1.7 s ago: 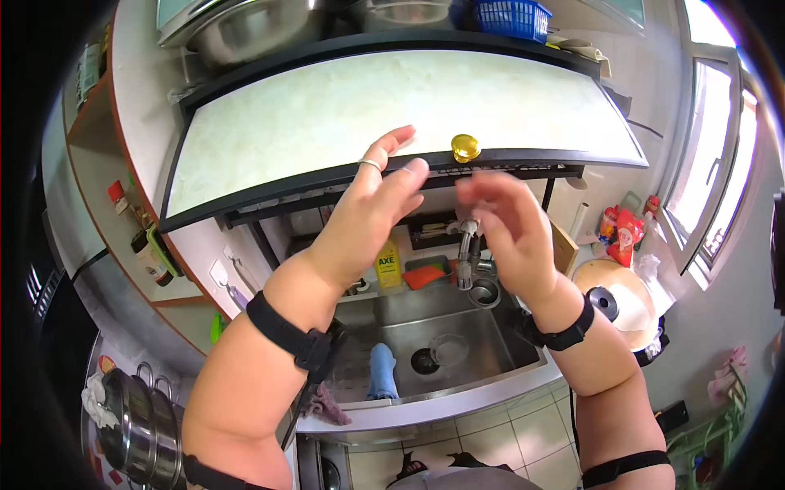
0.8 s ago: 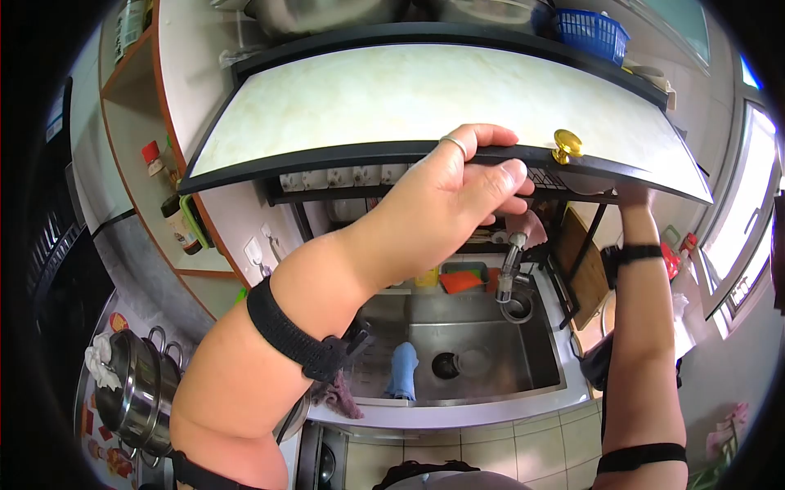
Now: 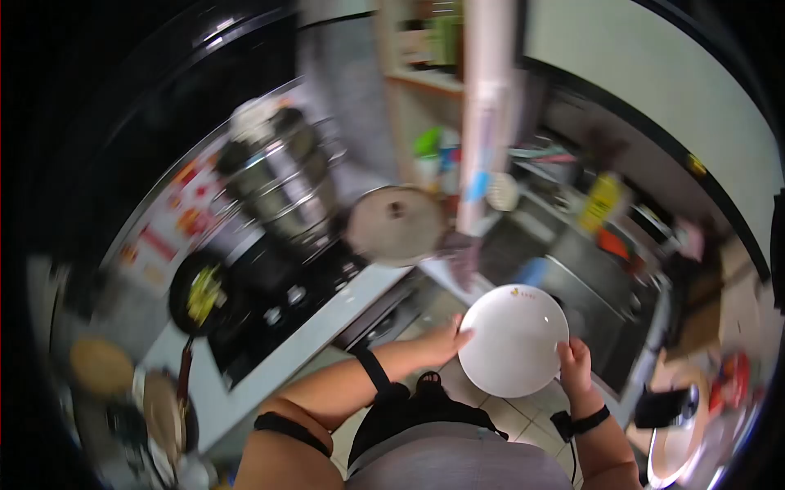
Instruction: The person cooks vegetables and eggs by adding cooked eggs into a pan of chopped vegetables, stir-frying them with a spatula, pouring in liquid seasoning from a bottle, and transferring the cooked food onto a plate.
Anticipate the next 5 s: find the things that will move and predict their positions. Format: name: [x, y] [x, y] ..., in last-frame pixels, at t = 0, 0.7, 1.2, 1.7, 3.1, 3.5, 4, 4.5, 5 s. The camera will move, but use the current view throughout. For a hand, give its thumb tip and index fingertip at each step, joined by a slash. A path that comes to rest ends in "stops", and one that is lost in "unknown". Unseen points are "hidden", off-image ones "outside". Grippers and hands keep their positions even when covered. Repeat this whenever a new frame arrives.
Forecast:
white plate: [513, 341] [244, 436] [198, 410] [186, 410] [162, 379] stops
beige spatula: hidden [186, 301] [187, 293] [182, 300] [210, 293] [233, 292] [233, 292] [200, 288] [187, 284]
stir-fried green vegetables and eggs: [205, 294] [205, 294] [205, 294] [205, 302] [222, 305] [222, 305] [222, 305] [197, 309] [183, 312]
left hand: [471, 333]/[469, 323] [243, 460]/[244, 457] [199, 434]/[200, 431] [189, 435]/[188, 432] [163, 404]/[164, 403] stops
right hand: [559, 344]/[554, 353] [231, 319]/[225, 303] [207, 301]/[201, 289] [192, 295]/[188, 293] [211, 294]/[217, 292] [269, 319]/[282, 314] [268, 313]/[284, 319] [199, 300]/[191, 288] [174, 281]/[175, 278]

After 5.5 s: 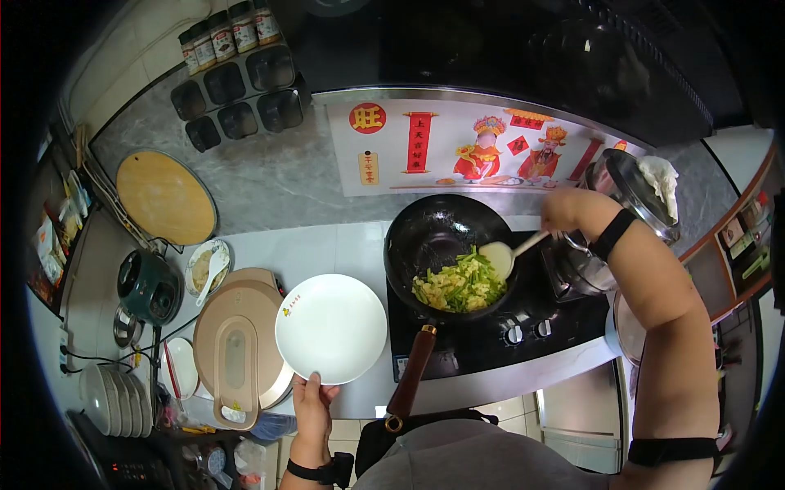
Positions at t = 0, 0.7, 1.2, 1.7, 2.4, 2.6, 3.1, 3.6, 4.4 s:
white plate: [330, 330] [329, 316] [349, 284] [393, 271] [392, 270] [385, 268] [341, 289] [316, 298] [337, 295]
beige spatula: [521, 249] [462, 260] [487, 267] [490, 266] [456, 267] [485, 232] [521, 235] [470, 276] [464, 262]
stir-fried green vegetables and eggs: [461, 283] [424, 260] [436, 256] [431, 238] [388, 269] [381, 266] [333, 287] [311, 294] [334, 290]
left hand: [312, 374]/[313, 365] [309, 360]/[310, 349] [327, 325]/[330, 315] [366, 305]/[370, 298] [364, 306]/[369, 299] [359, 307]/[363, 299] [316, 333]/[319, 322] [294, 345]/[295, 336] [313, 338]/[315, 327]
right hand: [550, 228]/[549, 227] [499, 270]/[493, 272] [535, 286]/[523, 283] [547, 289]/[534, 284] [526, 315]/[520, 294] [546, 283]/[541, 263] [547, 236]/[545, 230] [505, 274]/[505, 278] [504, 284]/[498, 280]

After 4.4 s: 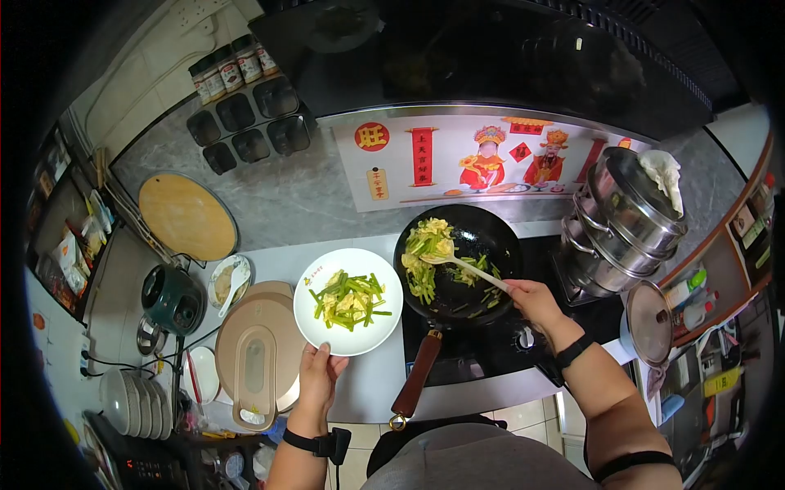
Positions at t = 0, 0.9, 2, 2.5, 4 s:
white plate: [347, 303] [396, 282] [365, 296] [336, 308] [360, 294]
beige spatula: [471, 269] [467, 286] [525, 258] [504, 267] [492, 265]
stir-fried green vegetables and eggs: [348, 300] [400, 273] [367, 295] [338, 307] [362, 293]
left hand: [325, 343]/[328, 333] [370, 317]/[376, 311] [342, 338]/[346, 329] [317, 352]/[318, 342] [336, 332]/[340, 323]
right hand: [508, 289]/[502, 285] [518, 325]/[514, 304] [557, 272]/[554, 264] [537, 260]/[544, 259] [536, 287]/[529, 283]

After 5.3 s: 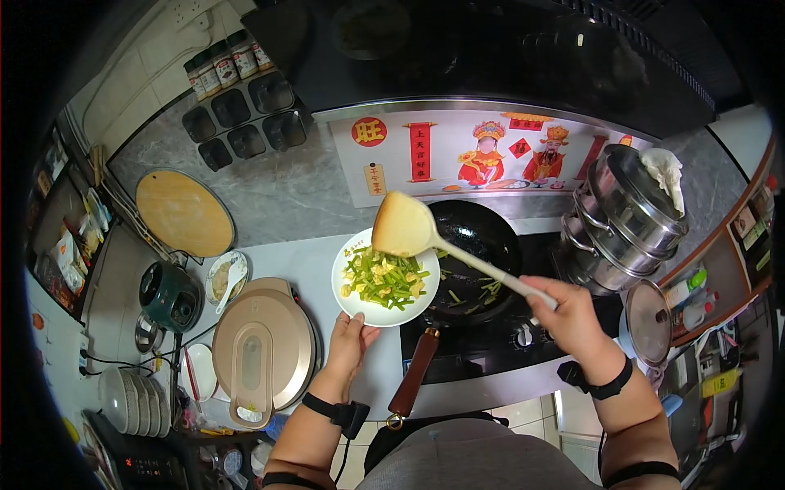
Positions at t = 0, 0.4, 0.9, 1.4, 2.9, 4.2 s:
white plate: [385, 278] [361, 290] [322, 317] [322, 322] [326, 320] [329, 322]
beige spatula: [466, 257] [491, 247] [464, 262] [460, 270] [483, 266] [501, 267]
stir-fried green vegetables and eggs: [385, 277] [361, 289] [322, 315] [323, 321] stops
left hand: [360, 313]/[365, 305] [337, 331]/[341, 321] [302, 359]/[303, 349] [304, 367]/[303, 356] [306, 363]/[309, 351] [310, 366]/[312, 354]
right hand: [532, 299]/[527, 280] [532, 278]/[527, 264] [505, 276]/[498, 268] [506, 287]/[496, 279] [514, 288]/[510, 279] [535, 241]/[521, 238]

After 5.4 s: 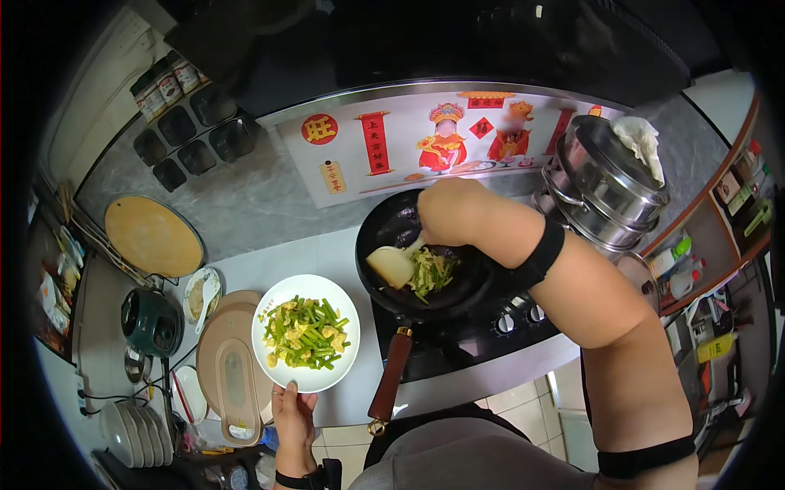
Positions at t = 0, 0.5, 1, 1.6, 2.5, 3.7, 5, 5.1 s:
white plate: [305, 333] [308, 332] [308, 332] [307, 333] hidden [327, 303] [347, 295] [348, 294]
beige spatula: [413, 249] [415, 250] [436, 246] [483, 235] [431, 252] [465, 252] [400, 278] [400, 270]
stir-fried green vegetables and eggs: [304, 332] [308, 330] [308, 330] [305, 334] hidden [326, 302] [346, 292] [347, 292]
right hand: [431, 239]/[437, 225] [444, 238]/[450, 229] [465, 243]/[470, 241] [524, 229]/[526, 227] [470, 248]/[476, 250] [520, 258]/[515, 263] [484, 314]/[478, 296] [485, 312]/[479, 293]

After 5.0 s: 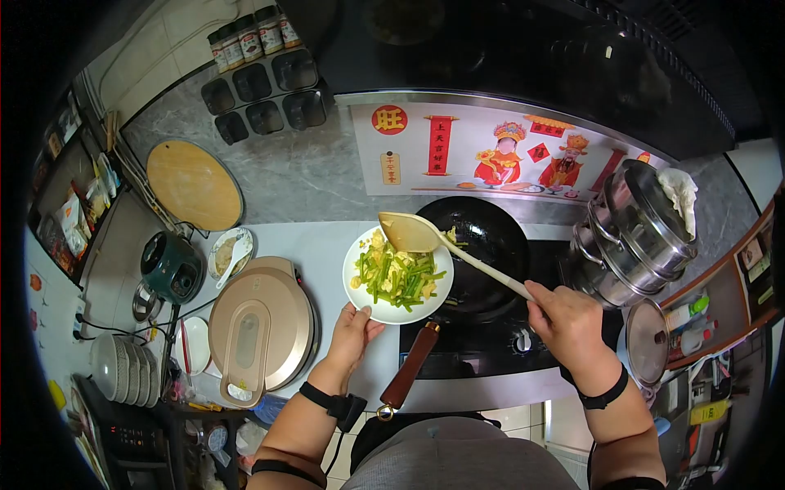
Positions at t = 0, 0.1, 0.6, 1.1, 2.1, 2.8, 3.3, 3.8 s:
white plate: [397, 274] [399, 274] [406, 282] [402, 282] [346, 295] [338, 299] stops
beige spatula: [469, 258] [470, 251] [458, 239] [469, 247] [499, 222] [468, 239] [483, 241] [467, 247]
stir-fried green vegetables and eggs: [397, 272] [399, 272] [405, 278] [400, 282] [345, 294] [338, 299] stops
left hand: [368, 307]/[374, 298] [369, 307]/[374, 298] [371, 311]/[378, 304] [365, 313]/[372, 306] [316, 335]/[319, 323] [310, 340]/[313, 329] stops
right hand: [534, 303]/[535, 284] [536, 302]/[536, 281] [530, 269]/[524, 251] [544, 269]/[536, 253] [526, 250]/[524, 244] [511, 266]/[498, 253] [516, 267]/[511, 257] [514, 273]/[502, 258]

